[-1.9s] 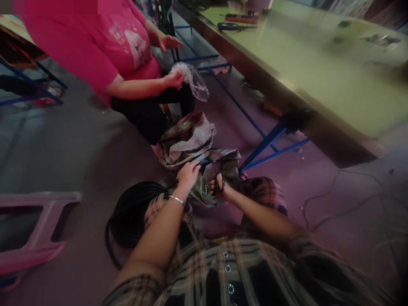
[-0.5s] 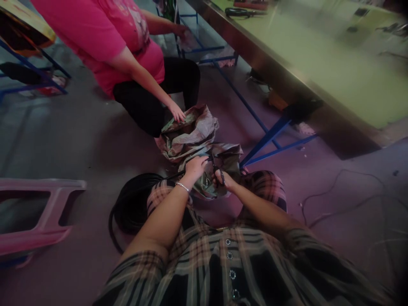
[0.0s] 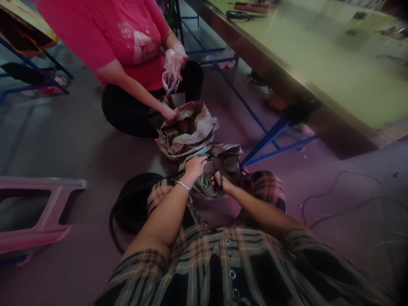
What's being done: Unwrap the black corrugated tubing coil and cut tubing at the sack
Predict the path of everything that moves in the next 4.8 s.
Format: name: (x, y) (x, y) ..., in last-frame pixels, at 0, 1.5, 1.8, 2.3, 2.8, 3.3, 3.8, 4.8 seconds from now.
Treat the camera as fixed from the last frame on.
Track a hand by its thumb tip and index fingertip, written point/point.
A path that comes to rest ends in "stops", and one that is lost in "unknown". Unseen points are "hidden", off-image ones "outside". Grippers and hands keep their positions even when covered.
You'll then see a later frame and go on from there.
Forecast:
left hand: (205, 161)/(207, 158) (206, 163)/(208, 160) (206, 163)/(208, 161) (207, 160)/(209, 159) (206, 160)/(208, 159) (206, 161)/(208, 160) (207, 168)/(208, 167) (204, 166)/(205, 165)

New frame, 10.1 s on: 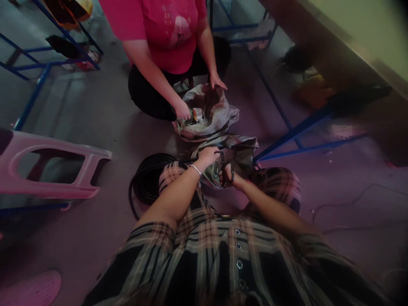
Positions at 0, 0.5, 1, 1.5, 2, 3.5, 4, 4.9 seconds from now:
right hand: (224, 162)/(219, 175) (224, 163)/(222, 175) (224, 164)/(220, 174) (224, 162)/(221, 173) (222, 163)/(222, 175) (224, 162)/(222, 175) (219, 173)/(225, 177) (219, 175)/(222, 181)

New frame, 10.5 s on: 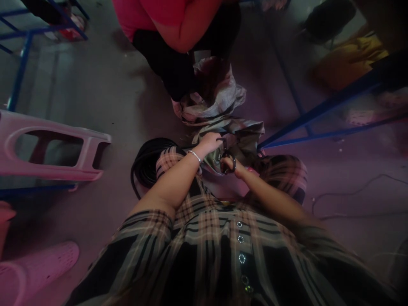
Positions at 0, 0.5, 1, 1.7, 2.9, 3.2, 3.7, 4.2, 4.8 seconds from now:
left hand: (220, 141)/(222, 141) (221, 145)/(223, 144) (220, 142)/(221, 141) (222, 145)/(222, 144) (220, 144)/(221, 143) (220, 144)/(221, 144) (220, 147)/(220, 148) (218, 148)/(217, 148) (217, 142)/(218, 141)

